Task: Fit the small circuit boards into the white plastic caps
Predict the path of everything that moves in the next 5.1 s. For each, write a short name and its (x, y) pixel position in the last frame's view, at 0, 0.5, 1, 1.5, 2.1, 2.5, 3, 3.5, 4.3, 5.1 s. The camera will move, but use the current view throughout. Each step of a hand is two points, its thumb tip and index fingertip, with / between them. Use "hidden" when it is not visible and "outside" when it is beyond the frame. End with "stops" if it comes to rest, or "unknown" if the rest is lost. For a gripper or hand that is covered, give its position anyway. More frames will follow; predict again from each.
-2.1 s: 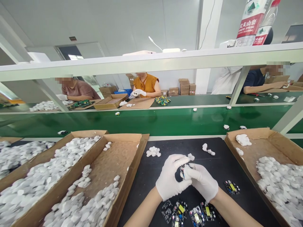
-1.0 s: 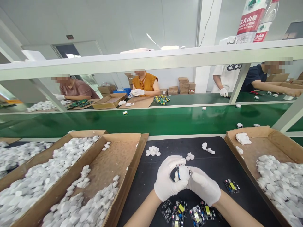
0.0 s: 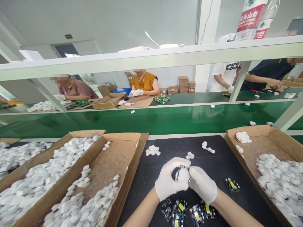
small circuit board with white piece: hidden hidden hidden hidden hidden hidden hidden hidden (177, 134) (212, 132)
left hand: (189, 192)/(189, 167) (189, 174)/(187, 155) (188, 177)/(189, 157) (191, 180)/(193, 167) (191, 181)/(190, 162) (186, 178)/(187, 159) (191, 178)/(189, 161) (194, 195)/(193, 172) (160, 153)/(164, 151) (162, 151)/(163, 151)
right hand: (186, 170)/(186, 185) (187, 163)/(183, 173) (183, 169)/(184, 175) (181, 176)/(182, 177) (184, 168)/(186, 178) (185, 164)/(182, 170) (186, 164)/(187, 174) (186, 170)/(187, 183) (187, 130)/(191, 132) (190, 154)/(191, 153)

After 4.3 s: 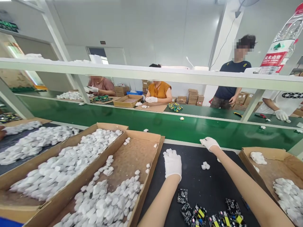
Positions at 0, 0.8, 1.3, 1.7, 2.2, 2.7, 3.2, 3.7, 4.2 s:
small circuit board with white piece: (203, 143) (250, 144) (250, 144) (250, 144) (250, 144) (250, 144) (250, 144) (250, 144) hidden
soft white lump: (205, 166) (205, 168) (207, 163) (207, 169) (205, 173) (203, 173) (209, 167) (203, 170) (202, 172)
left hand: (177, 159)/(179, 158) (179, 157)/(179, 157) (180, 158)/(182, 157) (195, 161)/(195, 163) (200, 167)/(199, 165) (205, 178)/(202, 169) (195, 162)/(187, 155) (197, 160)/(205, 161) (204, 170)/(201, 166)
right hand: (202, 141)/(204, 144) (205, 165)/(205, 164) (206, 163)/(206, 164) (208, 174)/(204, 172) (203, 171)/(203, 171) (204, 172)/(203, 170) (209, 166)/(206, 165) (205, 173)/(202, 171) (203, 175)/(199, 171)

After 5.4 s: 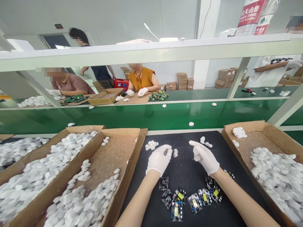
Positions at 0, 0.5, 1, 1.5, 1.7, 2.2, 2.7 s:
small black circuit board with yellow block: (210, 183) (210, 183) (206, 174) (188, 158) (186, 160) (181, 154) (187, 157)
small black circuit board with yellow block: (216, 194) (216, 194) (211, 182) (190, 159) (189, 164) (187, 162) hidden
soft white lump: (196, 152) (201, 146) (199, 149) (197, 152) (195, 152) (193, 153) (190, 153)
left hand: (173, 151)/(173, 150) (200, 190)/(206, 185) (205, 192)/(209, 183) (184, 162)/(186, 157) (182, 160)/(184, 155) (179, 153)/(178, 150) (186, 157)/(182, 160)
right hand: (196, 145)/(190, 142) (202, 141)/(196, 137) unknown

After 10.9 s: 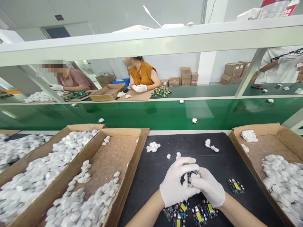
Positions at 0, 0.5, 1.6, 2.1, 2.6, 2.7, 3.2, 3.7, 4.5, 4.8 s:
small black circuit board with yellow block: (193, 178) (188, 175) (189, 174) (191, 173) (187, 174) stops
soft white lump: (195, 178) (191, 175) (191, 174) (190, 171) (188, 174) stops
left hand: (198, 188)/(199, 169) (197, 180)/(199, 166) (194, 182)/(195, 160) (197, 183)/(195, 158) (195, 182)/(191, 155) (194, 180)/(192, 158) (195, 181)/(194, 162) (190, 177)/(193, 163) (193, 177)/(195, 160) (193, 178)/(195, 163)
right hand: (190, 182)/(188, 190) (192, 170)/(194, 181) (192, 176)/(188, 180) (190, 168)/(190, 181) (192, 172)/(188, 177) (193, 171)/(189, 177) (189, 178)/(188, 181) (187, 174)/(184, 178) (185, 177)/(188, 179) (191, 177)/(187, 182)

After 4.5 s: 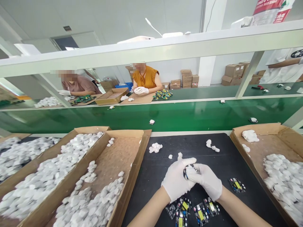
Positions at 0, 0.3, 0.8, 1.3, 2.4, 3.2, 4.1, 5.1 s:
small black circuit board with yellow block: (190, 173) (189, 173) (190, 173) (189, 175) (188, 173) (191, 177) (190, 173) (194, 142)
soft white lump: (191, 172) (189, 173) (190, 174) (190, 175) (187, 175) (193, 177) (191, 169) (195, 140)
left hand: (194, 176)/(195, 160) (194, 177)/(196, 162) (192, 176)/(196, 162) (199, 184)/(198, 164) (194, 172)/(197, 167) (201, 186)/(198, 164) (194, 172)/(196, 161) (171, 153)/(171, 146)
right hand: (186, 175)/(190, 177) (191, 174)/(188, 179) (188, 170)/(189, 179) (195, 166)/(188, 178) (190, 170)/(197, 184) (193, 169)/(195, 180) (194, 166)/(191, 170) (190, 141)/(191, 142)

